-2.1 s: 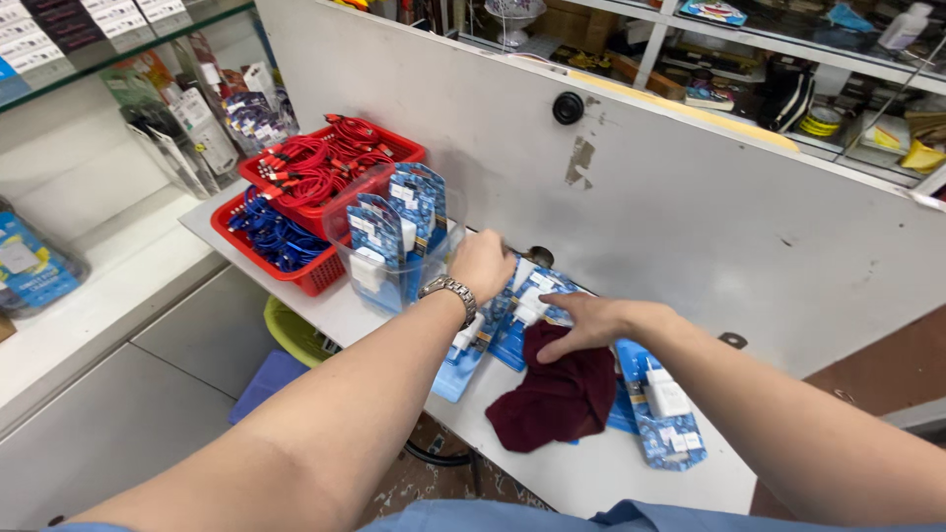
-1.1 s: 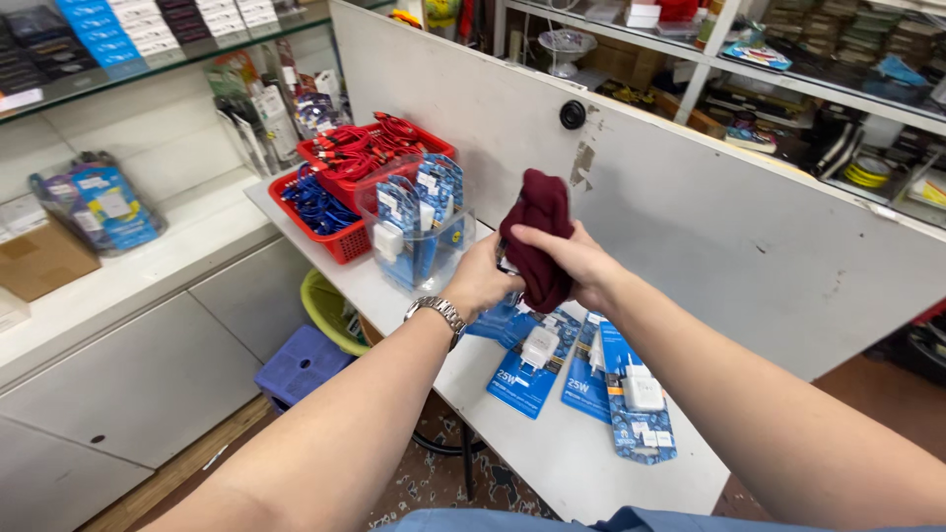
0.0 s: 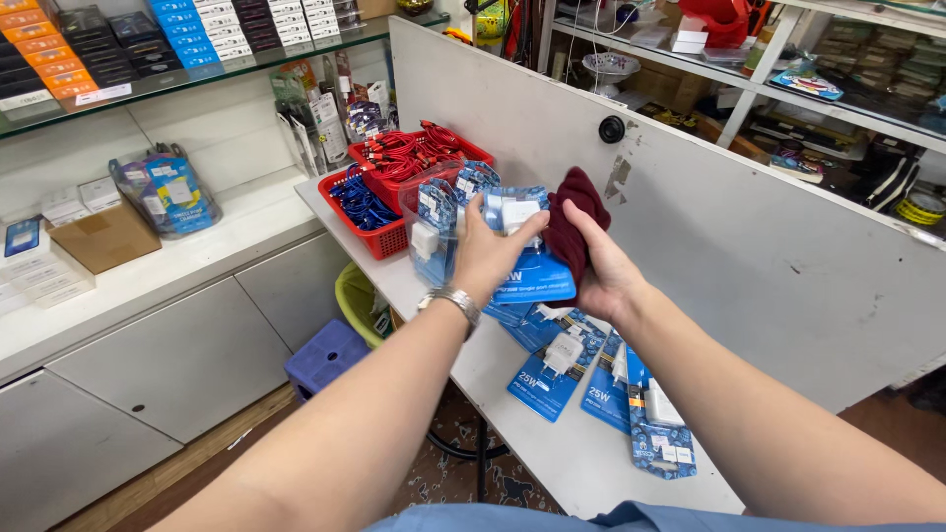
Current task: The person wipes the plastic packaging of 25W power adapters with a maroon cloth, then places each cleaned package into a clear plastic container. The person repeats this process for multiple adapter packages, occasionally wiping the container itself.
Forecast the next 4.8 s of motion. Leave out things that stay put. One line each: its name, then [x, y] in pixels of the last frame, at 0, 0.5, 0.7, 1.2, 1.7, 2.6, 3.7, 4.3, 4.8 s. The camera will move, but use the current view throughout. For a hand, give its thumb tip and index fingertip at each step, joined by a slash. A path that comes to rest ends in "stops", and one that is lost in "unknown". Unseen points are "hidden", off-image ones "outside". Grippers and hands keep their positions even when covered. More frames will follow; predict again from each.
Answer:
maroon cloth: [573, 229] [621, 233] [566, 231] [531, 251] [547, 279] [570, 351] stops
blue 25W adapter package: [522, 245] [541, 258] [524, 269] [504, 253] [486, 238] [563, 183] [465, 187] [446, 202] [440, 215]
left hand: [538, 218]/[477, 194] [532, 231]/[559, 244] [527, 223]/[553, 234] [482, 199]/[487, 208] [489, 212]/[443, 224] [473, 189]/[491, 179] [450, 188]/[454, 188] [405, 176]/[402, 173] [433, 217]/[405, 211]
right hand: [574, 199]/[544, 211] [618, 196]/[634, 205] [556, 210]/[563, 210] [525, 237]/[524, 236] [541, 263]/[548, 265] [621, 146]/[620, 142] [469, 156]/[471, 147] [438, 178]/[448, 187] [440, 202]/[444, 203]

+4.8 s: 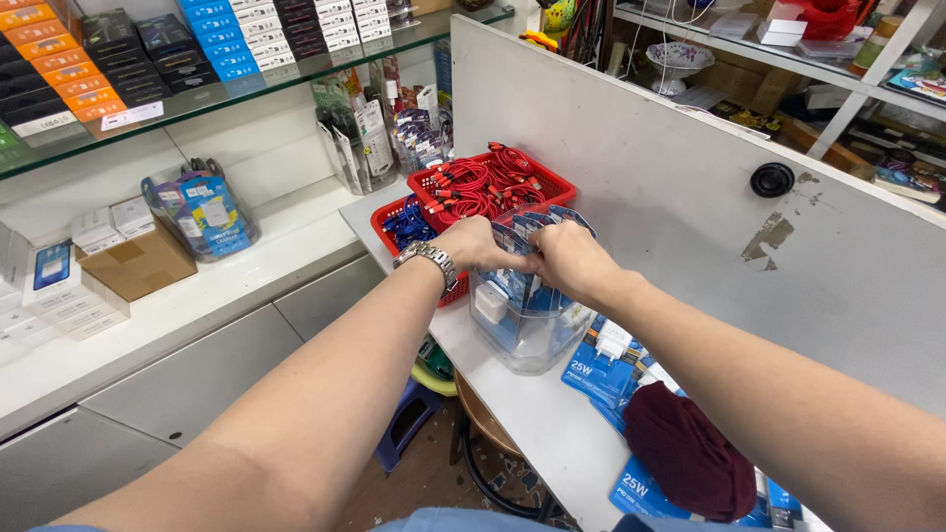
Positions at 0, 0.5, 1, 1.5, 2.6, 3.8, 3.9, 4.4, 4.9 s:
maroon cloth: [689, 451] [689, 451] [689, 451] [651, 426] [815, 489] [849, 423] [797, 419] [714, 372] [656, 322]
blue 25W adapter package: [789, 510] [789, 510] [789, 510] [789, 510] outside [810, 457] [794, 455] [695, 416] [616, 413]
left hand: [524, 279]/[483, 261] [517, 291]/[491, 225] [535, 256]/[526, 222] [622, 378]/[610, 363] [767, 474]/[733, 466] [857, 471]/[839, 447] [838, 475]/[816, 440] [729, 457]/[710, 408] [658, 421]/[642, 360]
right hand: [536, 262]/[540, 262] [528, 270]/[531, 261] [631, 279]/[626, 287] [675, 496]/[653, 404] [864, 512]/[862, 479] [917, 445]/[885, 417] [864, 436]/[848, 400] [750, 346]/[740, 339] [685, 306]/[693, 297]

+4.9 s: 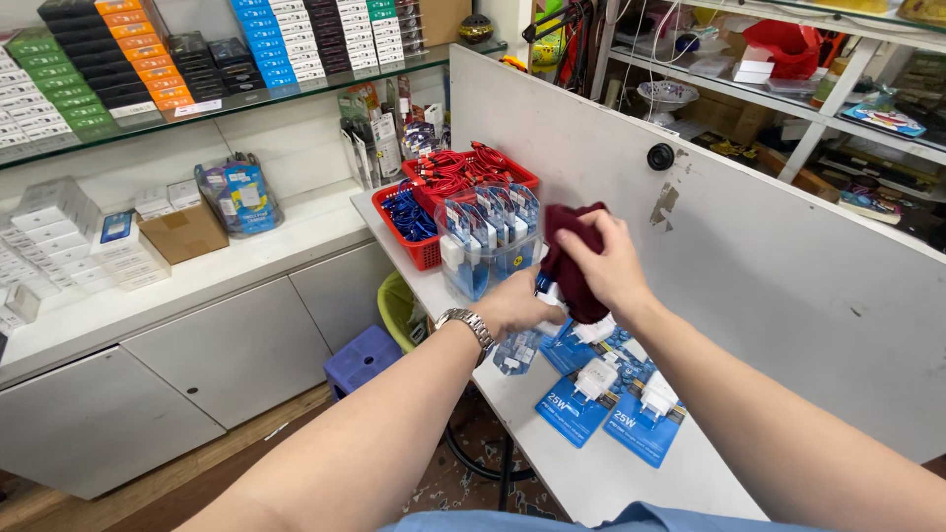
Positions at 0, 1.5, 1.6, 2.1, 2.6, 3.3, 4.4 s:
maroon cloth: [575, 260] [585, 330] [594, 335] [647, 407] [645, 411] stops
blue 25W adapter package: [532, 315] [534, 263] [537, 271] [576, 289] [604, 210] [492, 257] [514, 262]
left hand: [561, 319]/[558, 282] [514, 239]/[544, 253] [514, 253]/[543, 262] [548, 260]/[585, 281] [540, 231]/[552, 242] [470, 230]/[471, 219] [597, 359]/[585, 355]
right hand: [575, 229]/[586, 228] [579, 301]/[575, 287] [587, 305]/[581, 288] [625, 364]/[624, 347] [632, 198]/[631, 195] [509, 240]/[520, 247] [649, 442]/[657, 404]

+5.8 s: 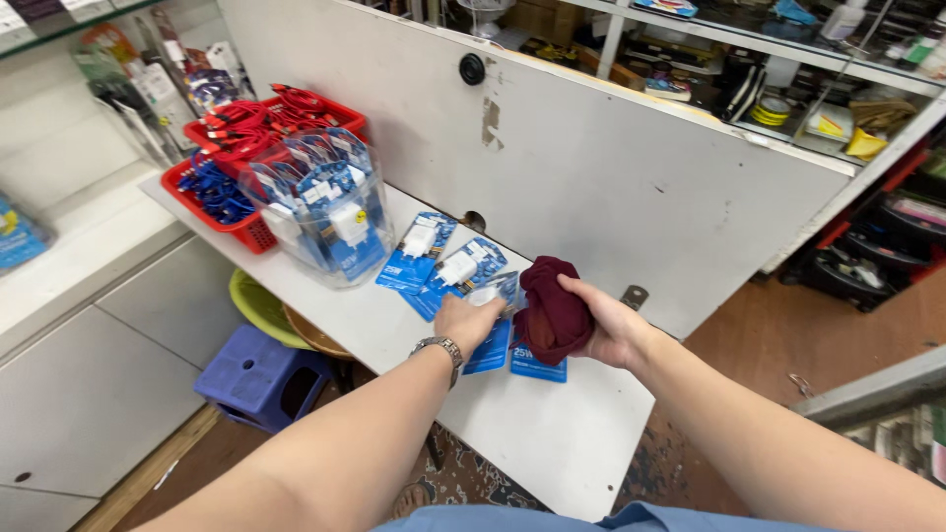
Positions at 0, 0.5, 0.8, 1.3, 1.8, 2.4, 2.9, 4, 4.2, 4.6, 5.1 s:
maroon cloth: [551, 309] [499, 253] [451, 237] [471, 212] [443, 251] [469, 266] [493, 324] stops
blue 25W adapter package: [489, 322] [448, 278] [417, 311] [407, 280] [368, 240] [390, 248] [407, 262] [346, 182] [352, 189] hidden hidden
left hand: [502, 302]/[457, 305] [467, 233]/[465, 239] [452, 282]/[434, 234] [442, 277]/[428, 222] [365, 190]/[338, 189] [365, 208]/[364, 210] [427, 246]/[404, 220] [289, 189]/[298, 184] [285, 189]/[292, 181] [368, 165]/[363, 161] [467, 260]/[462, 259]
right hand: [557, 277]/[537, 291] [486, 225]/[481, 240] [433, 204]/[438, 199] [456, 187]/[451, 195] [417, 233]/[416, 227] [441, 254]/[445, 233] [436, 201]/[429, 198] [349, 134]/[345, 135] [354, 155]/[350, 155] [418, 170]/[424, 169] [494, 328]/[495, 292]

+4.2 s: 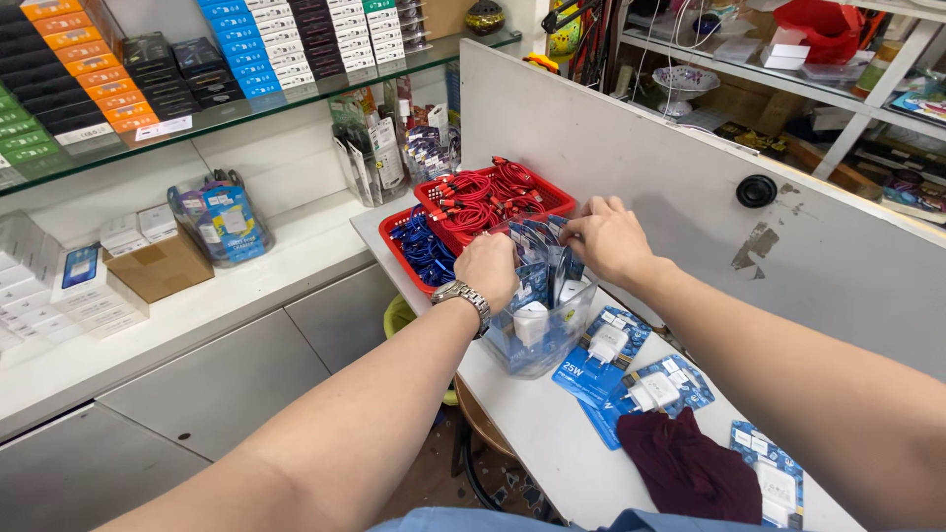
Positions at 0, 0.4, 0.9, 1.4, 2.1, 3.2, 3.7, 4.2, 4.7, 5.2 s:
maroon cloth: [689, 467] [689, 467] [696, 478] outside [773, 444] [742, 370] [779, 360] [712, 353] [766, 327] [700, 404]
blue 25W adapter package: [770, 480] [770, 480] [770, 480] [753, 506] [739, 411] [710, 395] [706, 396] [675, 432] [669, 428] [635, 350]
left hand: [507, 270]/[513, 263] [609, 272]/[603, 265] [682, 394]/[669, 387] [729, 459]/[716, 471] [748, 373]/[768, 391] [716, 405]/[703, 361] [720, 358]/[678, 296] [675, 317]/[692, 335] [679, 340]/[720, 376] [611, 278]/[647, 286]
right hand: [575, 245]/[569, 243] [643, 276]/[643, 272] [702, 490]/[702, 438] outside/[811, 509] [772, 468]/[781, 409] [760, 353]/[729, 342] [810, 329]/[767, 322] [719, 340]/[695, 329] [747, 301]/[738, 305] [698, 439]/[712, 396]

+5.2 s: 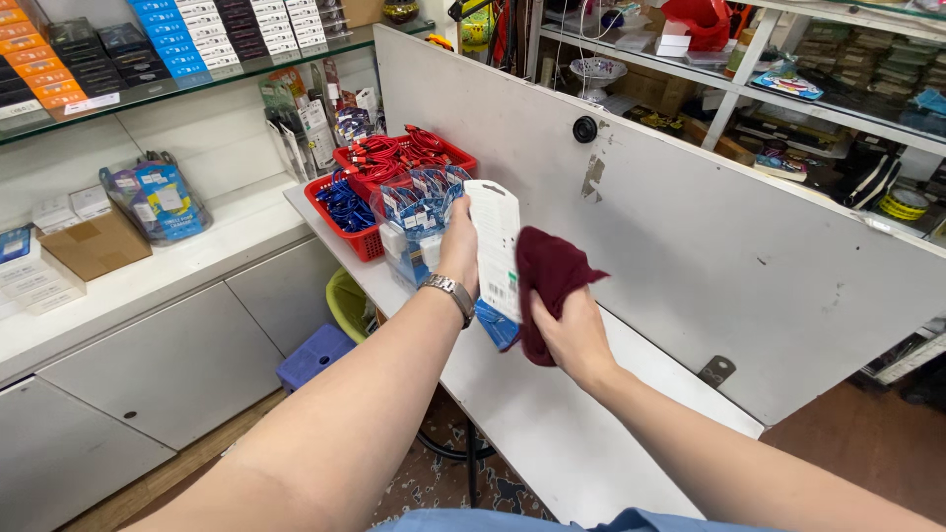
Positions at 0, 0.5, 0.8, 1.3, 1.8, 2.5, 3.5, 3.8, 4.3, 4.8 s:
maroon cloth: [550, 288] [584, 389] [584, 389] [584, 389] [584, 389] [575, 401] [579, 278] [575, 279] [594, 258] [564, 284]
blue 25W adapter package: [497, 248] [526, 280] [532, 161] [437, 229] [442, 257] [427, 257] stops
blue 25W adapter package: [547, 308] [547, 308] [547, 308] [547, 308] [547, 308] [533, 304] [546, 273] [534, 283] [492, 281] [518, 335]
left hand: [472, 191]/[508, 202] [553, 267]/[529, 242] [426, 204]/[419, 199] [394, 206]/[397, 197] [407, 190]/[411, 191] [525, 302]/[516, 287] [554, 236]/[577, 258] [533, 252]/[549, 264] [480, 256]/[513, 269] [548, 283]/[552, 290]
right hand: [531, 298]/[548, 273] [552, 242]/[544, 247] [578, 144]/[568, 135] [442, 192]/[435, 179] [440, 206]/[444, 202] [541, 399]/[549, 329] [577, 243]/[596, 235] [567, 246]/[569, 241] [605, 222]/[580, 226] [551, 246]/[543, 236]

